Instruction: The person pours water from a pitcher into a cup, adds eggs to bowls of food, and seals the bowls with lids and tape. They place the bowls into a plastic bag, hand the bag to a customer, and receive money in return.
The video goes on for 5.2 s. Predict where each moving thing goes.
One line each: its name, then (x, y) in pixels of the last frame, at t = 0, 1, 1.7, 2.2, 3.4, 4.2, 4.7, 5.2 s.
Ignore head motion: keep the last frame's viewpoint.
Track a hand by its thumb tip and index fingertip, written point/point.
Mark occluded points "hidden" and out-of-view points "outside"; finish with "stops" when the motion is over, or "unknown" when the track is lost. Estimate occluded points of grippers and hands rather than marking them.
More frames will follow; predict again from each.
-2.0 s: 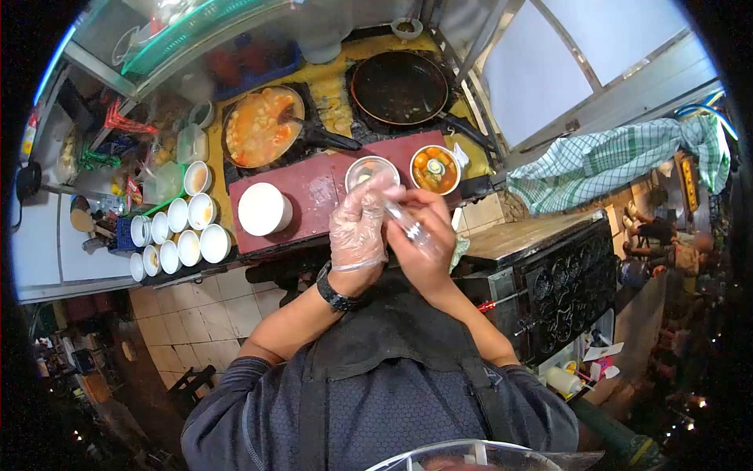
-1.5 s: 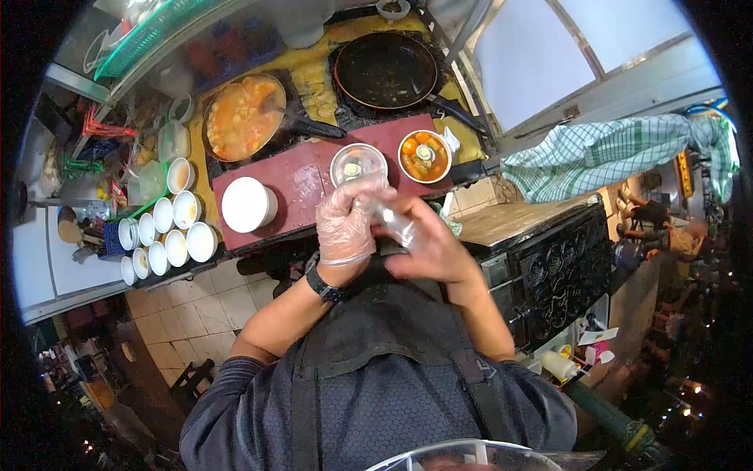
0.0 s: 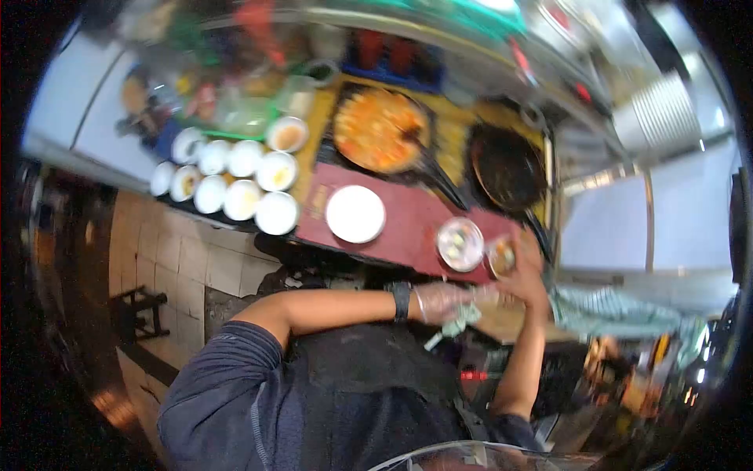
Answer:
green printed tape strip: hidden (181, 34) (109, 110) (389, 242) (459, 244) stops
left hand: (462, 313)/(488, 288) (238, 258)/(256, 244) (212, 205)/(231, 201) (344, 213)/(356, 206) (422, 266)/(421, 240) (347, 282)/(357, 273) (251, 260)/(267, 260) (257, 237)/(272, 237)
right hand: (491, 284)/(514, 227) (181, 37)/(187, 39) (119, 108)/(127, 113) (423, 249)/(422, 253) (503, 238)/(497, 221) (200, 91)/(208, 67) (165, 34)/(169, 42) (118, 39)/(121, 45)

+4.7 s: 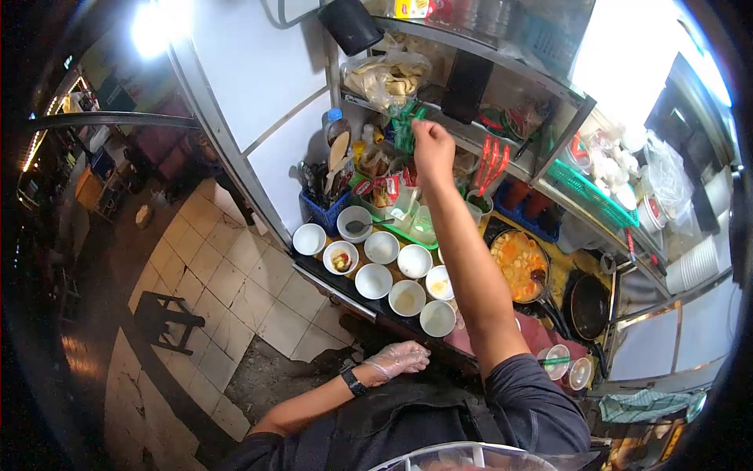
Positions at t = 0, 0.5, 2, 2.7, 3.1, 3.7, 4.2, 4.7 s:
green printed tape strip: (415, 118) (461, 122) (559, 362) (555, 361) (557, 360) stops
red tape strip: hidden hidden hidden hidden hidden (506, 165) (588, 249) (586, 382)
left hand: (423, 353)/(428, 355) (448, 338)/(452, 339) (560, 338)/(558, 337) (550, 345)/(550, 346) (523, 382)/(523, 378) (475, 388)/(470, 378) (526, 339)/(521, 342) (578, 371)/(577, 363)
right hand: (417, 120)/(415, 129) (477, 136)/(476, 144) (561, 383)/(564, 382) (557, 379)/(564, 378) (533, 266)/(536, 244) (510, 159)/(504, 161) (596, 272)/(593, 269) (596, 386)/(594, 387)

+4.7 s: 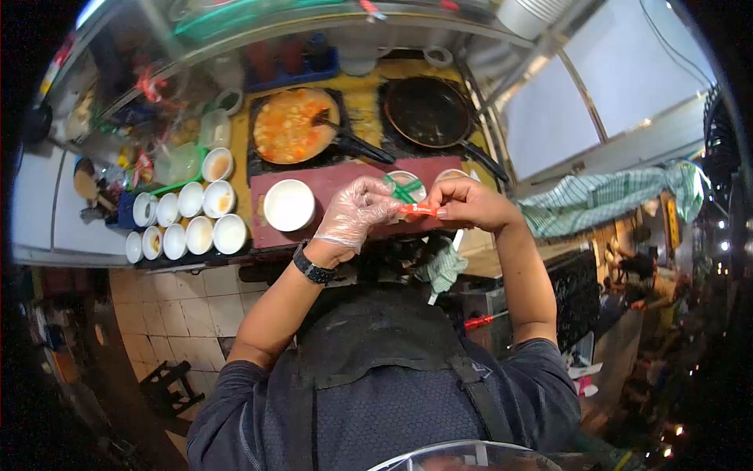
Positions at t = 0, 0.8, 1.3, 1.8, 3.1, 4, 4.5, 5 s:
red tape strip: (418, 211) (463, 193) (462, 190) (445, 201) (454, 210) (458, 190) stops
left hand: (391, 203)/(386, 191) (435, 209)/(435, 208) (435, 215)/(435, 210) (433, 248)/(431, 232) (413, 206)/(407, 206) (439, 204)/(438, 207) (441, 210)/(440, 211) (441, 208)/(439, 203)
right hand: (439, 211)/(439, 212) (485, 176)/(486, 173) (493, 164)/(486, 151) (490, 189)/(490, 179) (492, 209)/(493, 211) (475, 165)/(474, 162) (489, 162)/(486, 157) (467, 164)/(467, 162)

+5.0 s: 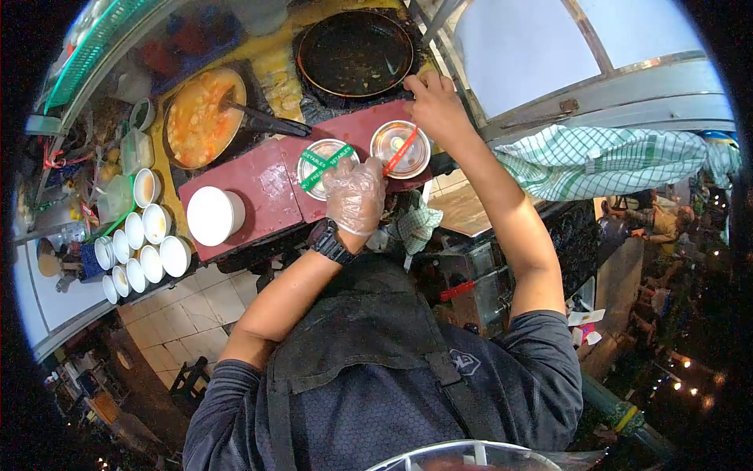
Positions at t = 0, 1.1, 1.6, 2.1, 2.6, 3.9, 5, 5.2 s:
red tape strip: hidden hidden hidden hidden hidden (70, 163) hidden (90, 238)
left hand: (381, 178)/(376, 173) (389, 197)/(381, 187) (389, 198)/(381, 190) (390, 196)/(380, 191) (372, 242)/(367, 239) (103, 250)/(106, 241) (62, 225)/(70, 214) (77, 212)/(91, 214)
right hand: (411, 111)/(412, 107) (429, 132)/(413, 109) (428, 129)/(411, 111) (423, 131)/(411, 113) (355, 97)/(346, 76) (89, 182)/(95, 183) unknown

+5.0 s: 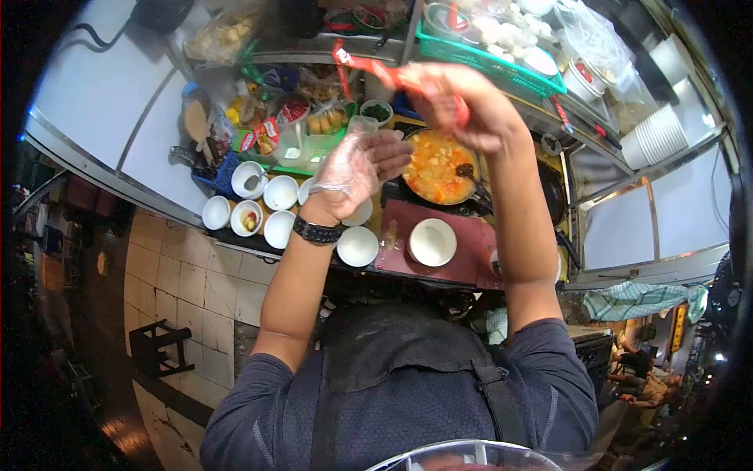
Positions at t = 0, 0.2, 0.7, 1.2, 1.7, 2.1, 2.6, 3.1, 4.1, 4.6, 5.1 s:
paper bowl of orange soup: (547, 268) (547, 268) (547, 268) (547, 268) (547, 268) (551, 269) (568, 278) stops
lidded paper bowl with eggs: (511, 263) (511, 263) (511, 263) (511, 263) (511, 263) (511, 263) (511, 263) (511, 263) (511, 263) (505, 261) (516, 278)
red tape strip: (398, 80) (499, 203) (563, 259) (554, 267) (548, 265) (550, 266) (553, 267) (553, 267) (553, 267) (553, 267) hidden
clear plastic bag: hidden hidden hidden hidden hidden hidden (604, 44) (604, 67) (512, 237) (500, 315) (501, 293)
left hand: (355, 128)/(394, 139) (397, 145)/(457, 176) (548, 240)/(547, 232) (547, 242)/(546, 240) (538, 243)/(537, 240) (544, 253)/(542, 248) (555, 252)/(546, 247) (600, 180)/(612, 165) (494, 248)/(494, 220) (470, 329)/(488, 294) (491, 293)/(496, 266)
right hand: (428, 83)/(394, 80) (514, 213)/(487, 201) (571, 275)/(566, 269) (560, 284)/(558, 281) (551, 285)/(553, 280) (549, 287)/(558, 273) (593, 259)/(598, 243) (618, 105)/(624, 100) (546, 281)/(554, 235) (512, 278)/(496, 255) (529, 295)/(509, 263)

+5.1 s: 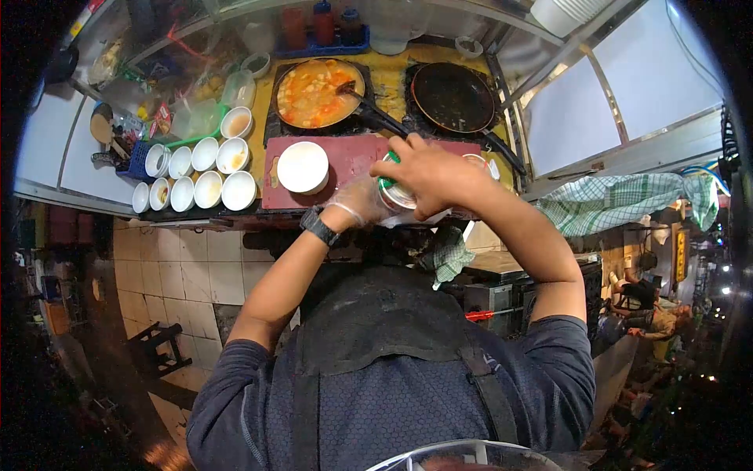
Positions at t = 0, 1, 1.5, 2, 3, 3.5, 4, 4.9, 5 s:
clear plastic lid: (475, 164) (465, 177) (427, 172) (401, 175) (423, 168) (423, 170) (426, 165) (430, 160) (431, 163)
paper bowl of orange soup: (475, 165) (467, 177) (429, 170) (400, 173) (430, 167) (432, 168) (437, 161) stops
green printed tape strip: hidden (413, 173) (396, 174) hidden hidden hidden hidden hidden hidden
clear plastic bag: (399, 212) (410, 182) (397, 186) (390, 186) (423, 175) stops
crumpled white tissue: (492, 170) (492, 170) (492, 170) (492, 170) (492, 170) (492, 170) (436, 142) (499, 140) (499, 140)
left hand: (388, 214)/(392, 181) (394, 207)/(396, 154) (392, 203)/(394, 152) (386, 180)/(392, 156) (410, 162)/(410, 152) (415, 171)/(411, 154) (416, 174)/(414, 148) (371, 166)/(388, 150) (383, 157)/(397, 146)
right hand: (422, 206)/(376, 167) (468, 202)/(452, 159) (435, 200)/(409, 154) (408, 197)/(386, 154) (458, 149)/(459, 132) (433, 144)/(434, 130) (441, 137)/(444, 135) (462, 175)/(475, 160) (453, 166)/(462, 157)

